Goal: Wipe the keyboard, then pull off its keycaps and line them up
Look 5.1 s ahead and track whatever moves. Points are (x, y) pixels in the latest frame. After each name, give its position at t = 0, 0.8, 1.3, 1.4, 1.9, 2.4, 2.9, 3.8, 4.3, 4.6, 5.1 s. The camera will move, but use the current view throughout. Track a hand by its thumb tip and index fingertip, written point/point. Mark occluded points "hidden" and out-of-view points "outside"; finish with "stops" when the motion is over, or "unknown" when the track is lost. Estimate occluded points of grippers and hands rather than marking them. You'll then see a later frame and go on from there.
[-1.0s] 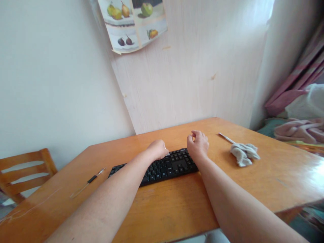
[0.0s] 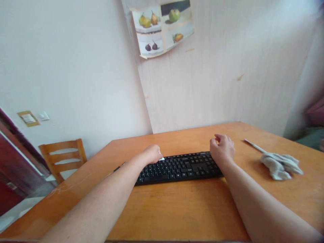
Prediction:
white wet wipe: (161, 159) (142, 161) (136, 163) (135, 163) (130, 162) (134, 164) (165, 155) (181, 157) (173, 159) (168, 160) (160, 162)
left hand: (160, 159)/(158, 160) (140, 163)/(138, 164) (134, 165)/(132, 166) (133, 166)/(132, 166) (133, 163)/(128, 165) (142, 157)/(140, 160) (166, 157)/(166, 155) (178, 156)/(182, 159) (169, 157)/(173, 161) (165, 158)/(169, 162) (157, 160)/(161, 163)

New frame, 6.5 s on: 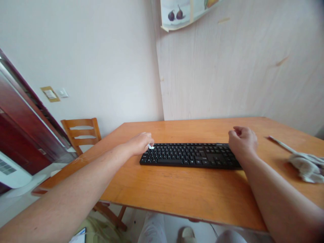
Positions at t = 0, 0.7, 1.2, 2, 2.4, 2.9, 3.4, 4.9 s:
white wet wipe: (151, 146) (144, 146) (169, 141) (193, 149) (184, 149) (173, 150) (162, 150) (156, 145)
left hand: (148, 145)/(152, 148) (141, 145)/(144, 149) (165, 140)/(171, 142) (189, 147)/(194, 151) (180, 148)/(185, 151) (169, 148)/(173, 152) (158, 149)/(162, 152) (152, 143)/(157, 146)

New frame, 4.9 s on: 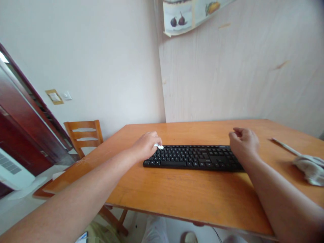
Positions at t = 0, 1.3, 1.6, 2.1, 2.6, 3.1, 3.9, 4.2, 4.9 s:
white wet wipe: (159, 146) (192, 156) (186, 156) (176, 156) (162, 156) (151, 156) (144, 153) (172, 151) (209, 159)
left hand: (155, 145)/(160, 148) (187, 154)/(192, 157) (181, 154)/(187, 157) (171, 154)/(176, 157) (158, 155)/(163, 157) (147, 156)/(152, 157) (140, 153)/(146, 154) (167, 151)/(174, 152) (203, 157)/(210, 161)

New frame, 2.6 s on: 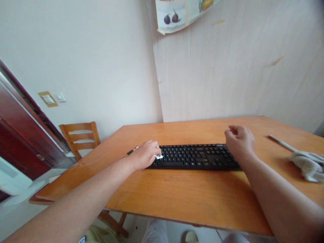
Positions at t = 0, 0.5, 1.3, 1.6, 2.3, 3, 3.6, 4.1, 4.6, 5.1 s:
white wet wipe: (159, 157) (147, 157) (140, 155) (168, 151) (206, 158) (197, 160) (186, 160) (177, 160) (166, 160) (156, 161)
left hand: (154, 156)/(160, 158) (143, 157)/(148, 159) (136, 154)/(142, 156) (163, 151)/(170, 152) (200, 156)/(207, 160) (194, 156)/(196, 161) (183, 156)/(186, 162) (174, 157)/(176, 162) (163, 158)/(166, 162) (152, 158)/(156, 162)

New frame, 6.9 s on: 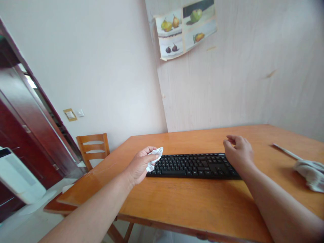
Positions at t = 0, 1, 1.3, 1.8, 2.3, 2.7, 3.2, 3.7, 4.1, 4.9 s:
white wet wipe: (155, 157) (165, 173) (156, 186) (150, 222) (148, 235) (154, 238) (158, 237) outside (161, 242) outside
left hand: (160, 156)/(157, 153) (170, 177)/(167, 172) (160, 190)/(159, 184) (154, 227)/(155, 218) outside/(154, 227) (139, 230)/(147, 227) (146, 233)/(152, 230) (151, 235)/(154, 235) (151, 230)/(152, 234) outside
right hand: (227, 142)/(227, 138) (216, 145)/(223, 153) (196, 164)/(204, 170) (167, 239)/(165, 204) outside/(151, 236) (169, 222)/(166, 224) (170, 225)/(169, 216) (169, 226)/(171, 215) (178, 222)/(176, 206) (173, 229)/(168, 215)

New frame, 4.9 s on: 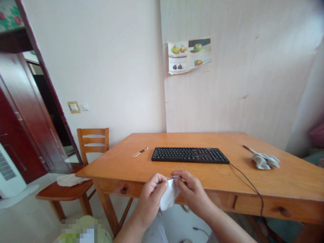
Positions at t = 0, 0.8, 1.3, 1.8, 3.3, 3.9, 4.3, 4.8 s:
white wet wipe: (170, 193) (174, 186) (175, 194) (183, 198) (181, 198) (183, 198) (182, 198) (181, 197)
left hand: (168, 182)/(166, 188) (165, 182)/(159, 169) (169, 182)/(168, 181) (180, 185)/(179, 184) (175, 182)/(178, 188) (174, 180)/(177, 185) (175, 181)/(176, 184) (170, 180)/(172, 180)
right hand: (177, 179)/(173, 175) (187, 171)/(182, 170) (179, 180)/(177, 178) (181, 181)/(181, 179) (178, 190)/(176, 183) (178, 186)/(178, 185) (179, 186)/(178, 183) (180, 185)/(181, 188)

